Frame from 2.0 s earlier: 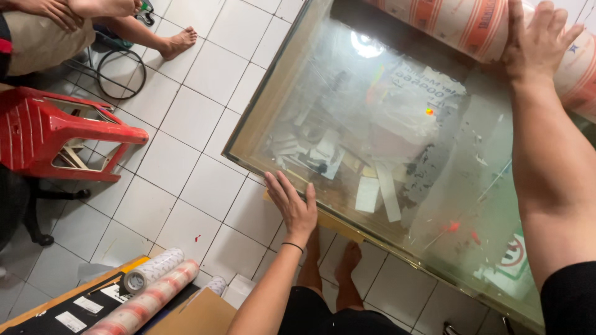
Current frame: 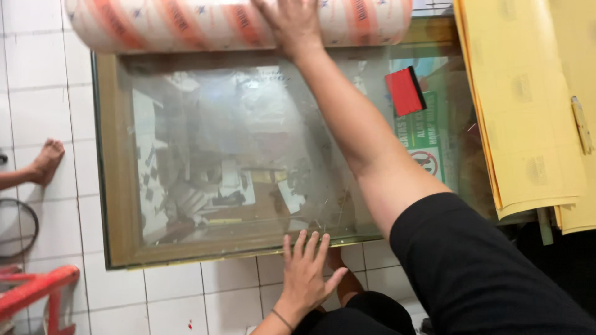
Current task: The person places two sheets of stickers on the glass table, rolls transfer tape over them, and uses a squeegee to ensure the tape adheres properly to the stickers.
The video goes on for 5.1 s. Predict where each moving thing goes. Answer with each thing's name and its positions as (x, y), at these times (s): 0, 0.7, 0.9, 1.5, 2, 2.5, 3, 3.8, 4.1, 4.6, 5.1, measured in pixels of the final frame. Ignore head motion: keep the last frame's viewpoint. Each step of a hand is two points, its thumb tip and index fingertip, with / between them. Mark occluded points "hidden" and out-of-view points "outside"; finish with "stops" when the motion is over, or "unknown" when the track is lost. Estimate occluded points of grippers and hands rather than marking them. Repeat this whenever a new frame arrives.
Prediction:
orange and white transfer tape roll: (240, 19) (244, 15) (247, 14) (253, 18) (253, 20) (253, 19) (250, 19) stops
red squeegee with black edge: (405, 91) (405, 91) (406, 83) (412, 48) (412, 49) (417, 50) stops
yellow sticker sheet: (517, 93) (517, 93) (517, 93) (517, 93) (517, 93) (517, 93) (517, 93) (517, 93) (521, 101) (507, 117) (507, 105)
left hand: (342, 268)/(327, 238) (239, 50)/(233, 7) (242, 55)/(236, 7) (242, 65)/(235, 15) (270, 54)/(245, 4) (267, 54)/(246, 2) (271, 67)/(248, 17) (333, 149)/(333, 115) (404, 180)/(412, 154) (504, 175)/(466, 165) (493, 171)/(483, 171)
right hand: (274, 23)/outside (340, 61)/(344, 19) (406, 94)/(411, 76) (404, 67)/(404, 44) (411, 62)/(420, 34) (412, 72)/(426, 43) (391, 132)/(400, 115) (559, 193)/outside (573, 187)/(589, 192) (586, 216)/(586, 213) outside/(574, 242)

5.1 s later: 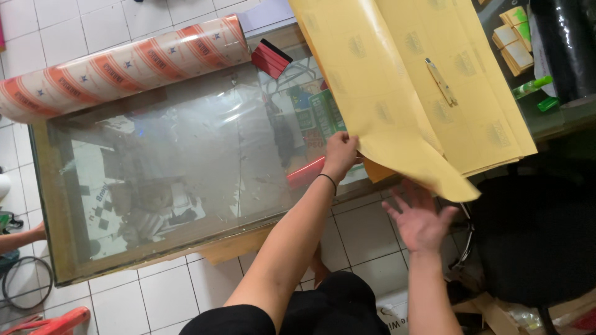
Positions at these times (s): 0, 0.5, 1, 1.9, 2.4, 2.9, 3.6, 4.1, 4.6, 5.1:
yellow sticker sheet: (368, 84) (376, 122) (385, 155) (181, 174) (171, 200) (182, 205) (173, 212) (179, 212) stops
left hand: (355, 143)/(356, 145) (362, 150)/(356, 146) (280, 57)/(290, 74) outside/(1, 188) (13, 260)/(19, 255) (36, 256)/(41, 256) (42, 254)/(43, 260) (50, 252)/(51, 259) (53, 250)/(52, 258) (54, 250)/(55, 255)
right hand: (458, 211)/(429, 189) (432, 216)/(426, 205) (455, 261)/(460, 243) (337, 214)/(339, 203) (289, 182)/(290, 179) (292, 187)/(297, 188) (277, 195)/(284, 194) (283, 199)/(288, 200) stops

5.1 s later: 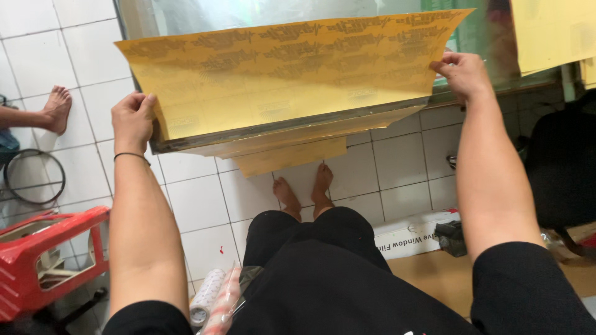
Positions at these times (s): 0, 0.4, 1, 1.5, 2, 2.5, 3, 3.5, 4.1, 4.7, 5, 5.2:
left hand: (157, 97)/(158, 104) (161, 95)/(161, 105) (162, 98)/(163, 106) (161, 98)/(163, 102) (156, 99)/(158, 106) (158, 99)/(161, 104) (160, 97)/(161, 100) (166, 103)/(146, 90) (274, 93)/(257, 76) (270, 95)/(253, 79) (268, 94)/(250, 78) (273, 86)/(259, 74)
right hand: (432, 69)/(434, 76) (433, 64)/(443, 67) (434, 65)/(445, 68) (432, 66)/(438, 69) (432, 64)/(436, 72) (431, 65)/(435, 71) (427, 61)/(434, 65) (426, 68)/(437, 59) (327, 74)/(335, 46) (410, 26)/(432, 4) (350, 69)/(360, 38) (357, 67)/(369, 39)

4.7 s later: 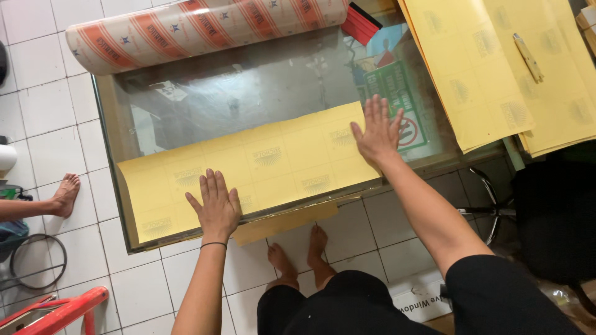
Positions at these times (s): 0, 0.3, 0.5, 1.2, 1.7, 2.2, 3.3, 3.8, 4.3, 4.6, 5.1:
yellow sticker sheet: (461, 61) (461, 61) (461, 61) (461, 61) (461, 61) (461, 61) (461, 61) (461, 61) (461, 61) (461, 61) (516, 9)
left hand: (235, 195)/(220, 180) (232, 194)/(218, 180) (236, 188)/(225, 176) (273, 166)/(264, 145) (171, 185)/(151, 172) (173, 185)/(150, 169) (165, 253)/(160, 246) (165, 241)/(158, 244) (313, 170)/(314, 163) (440, 130)/(439, 111) (442, 98)/(426, 87)
right hand: (349, 127)/(365, 106) (301, 168)/(308, 139) (307, 165)/(316, 139) (313, 164)/(316, 137) (312, 159)/(318, 135) (300, 150)/(312, 128) (365, 195)/(361, 179) (361, 192)/(367, 180) (435, 125)/(440, 116) (502, 115)/(529, 100) (519, 110)/(520, 114)

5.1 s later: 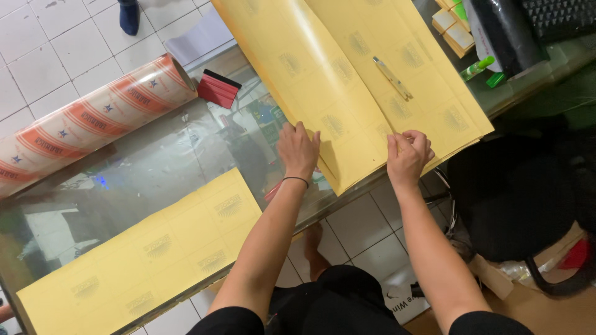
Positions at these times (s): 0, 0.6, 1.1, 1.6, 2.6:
yellow sticker sheet: (307, 84) (307, 95) (299, 137) (288, 155) (59, 301)
yellow sticker sheet: hidden hidden (337, 76) (325, 94) (325, 94)
left hand: (320, 140)/(302, 134) (283, 107)/(277, 115) (246, 86)/(242, 89) (193, 99)/(188, 100) outside
right hand: (389, 140)/(394, 142) (420, 148)/(407, 141) (397, 198)/(400, 186) (409, 194)/(410, 181) (255, 213)/(257, 204)

